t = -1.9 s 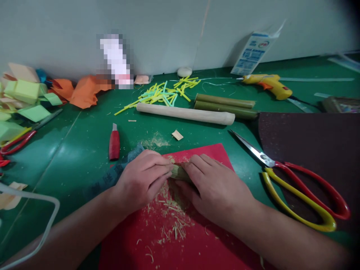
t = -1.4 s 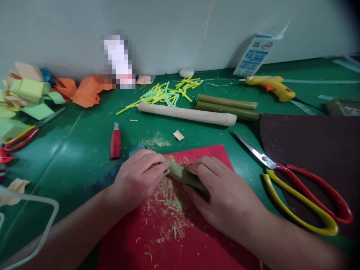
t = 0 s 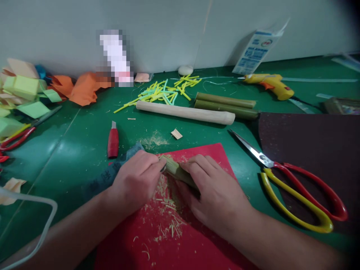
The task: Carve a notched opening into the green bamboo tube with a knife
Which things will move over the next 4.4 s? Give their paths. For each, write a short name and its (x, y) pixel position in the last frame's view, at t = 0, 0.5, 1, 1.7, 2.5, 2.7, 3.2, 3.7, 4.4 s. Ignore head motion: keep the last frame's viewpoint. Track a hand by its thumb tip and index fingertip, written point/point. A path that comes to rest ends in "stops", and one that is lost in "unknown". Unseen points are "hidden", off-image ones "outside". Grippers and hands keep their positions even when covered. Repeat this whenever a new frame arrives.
small dark knife blade: (163, 168) (163, 166) (168, 171) (168, 169) (171, 173) (159, 160) (162, 161) (170, 174) (160, 161)
left hand: (166, 169)/(168, 168) (166, 170)/(167, 171) (166, 171)/(170, 170) (165, 167)/(169, 163) (170, 172)/(173, 168) (161, 163)/(164, 159) (166, 166)/(169, 161) (166, 169)/(170, 166) (161, 164)/(164, 163)

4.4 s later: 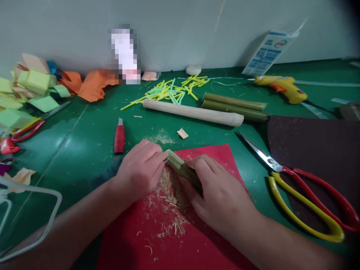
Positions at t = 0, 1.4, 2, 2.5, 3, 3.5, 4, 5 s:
left hand: (167, 162)/(170, 162) (158, 162)/(165, 158) (163, 162)/(165, 162) (167, 165)/(169, 165) (169, 163)/(171, 163) (172, 166)/(173, 165) (172, 168)/(174, 169) (173, 168)/(174, 171)

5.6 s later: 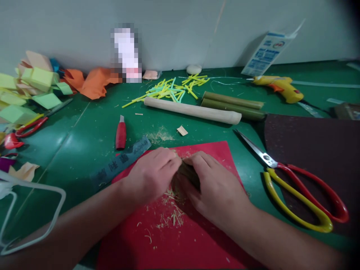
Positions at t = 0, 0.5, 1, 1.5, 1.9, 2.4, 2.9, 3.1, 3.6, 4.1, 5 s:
green bamboo tube with a notch: (190, 174) (189, 173) (195, 165) (203, 161) (194, 169) (196, 166) (193, 167) (194, 168) (194, 167) (191, 167) (189, 168)
small dark knife blade: hidden (147, 151) (144, 143) (145, 145) (152, 148) (151, 147) (147, 149) (154, 149) (156, 149) (166, 149) (174, 154)
left hand: (173, 161)/(175, 164) (156, 146)/(161, 143) (154, 142)/(156, 141) (154, 143)/(158, 142) (160, 147)/(164, 145) (157, 147)/(162, 145) (153, 148)/(158, 145) (158, 150)/(163, 148) (163, 150)/(166, 149) (166, 153)/(170, 149) (171, 161)/(175, 160)
right hand: (185, 174)/(187, 171) (186, 175)/(185, 167) (191, 164)/(189, 160) (197, 162)/(195, 152) (189, 169)/(188, 162) (194, 171)/(190, 161) (194, 174)/(188, 161) (194, 172)/(190, 162) (192, 168)/(188, 162) (189, 169)/(186, 161) (187, 169)/(185, 165)

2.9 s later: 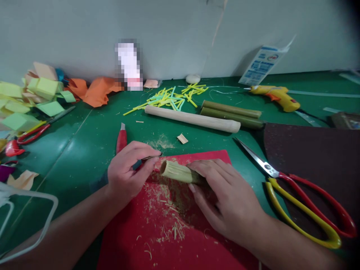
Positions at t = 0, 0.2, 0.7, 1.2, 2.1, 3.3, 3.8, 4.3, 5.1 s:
small dark knife blade: (147, 158) (155, 158) (157, 158) (166, 157) (174, 163) (171, 159) (176, 160) (165, 150) (176, 160)
left hand: (153, 157)/(159, 154) (159, 159)/(164, 157) (164, 158)/(166, 158) (167, 161)/(170, 157) (172, 170)/(175, 169) (175, 172)/(176, 173) (175, 169)/(176, 167) (165, 158)/(167, 153) (171, 165)/(175, 159)
right hand: (195, 185)/(189, 170) (194, 182)/(191, 171) (192, 178)/(189, 171) (190, 179)/(187, 170) (188, 179)/(186, 174) (190, 181)/(188, 175) (190, 186)/(188, 170) (195, 185)/(194, 178) (187, 182)/(189, 175)

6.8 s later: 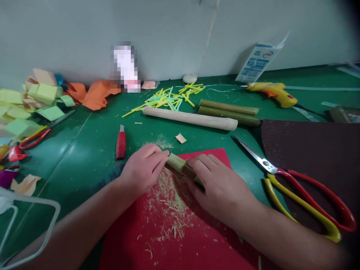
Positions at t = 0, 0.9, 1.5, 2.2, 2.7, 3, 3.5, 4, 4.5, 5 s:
small dark knife blade: (168, 153) (168, 152) (167, 155) (168, 152) (178, 162) (166, 151) (166, 150) (173, 157) stops
left hand: (167, 159)/(169, 156) (167, 160)/(169, 159) (166, 161)/(169, 160) (165, 159)/(169, 153) (172, 165)/(174, 161) (166, 157)/(167, 154) (163, 157)/(167, 149) (170, 164)/(173, 160) (170, 167)/(174, 162) (170, 166)/(174, 163)

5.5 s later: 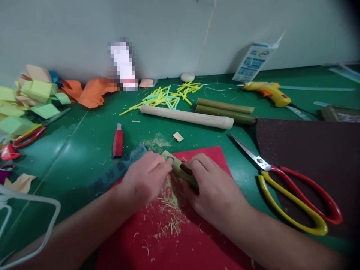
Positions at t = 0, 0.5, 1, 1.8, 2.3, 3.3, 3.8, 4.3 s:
small dark knife blade: (170, 159) (174, 161) (167, 153) (172, 162) (169, 156) (168, 157) (165, 151) (166, 153)
left hand: (168, 166)/(171, 163) (168, 165)/(172, 163) (170, 165)/(171, 164) (167, 164)/(170, 162) (167, 164)/(170, 160) (169, 164)/(171, 163) (163, 156)/(166, 153) (165, 162)/(169, 158)

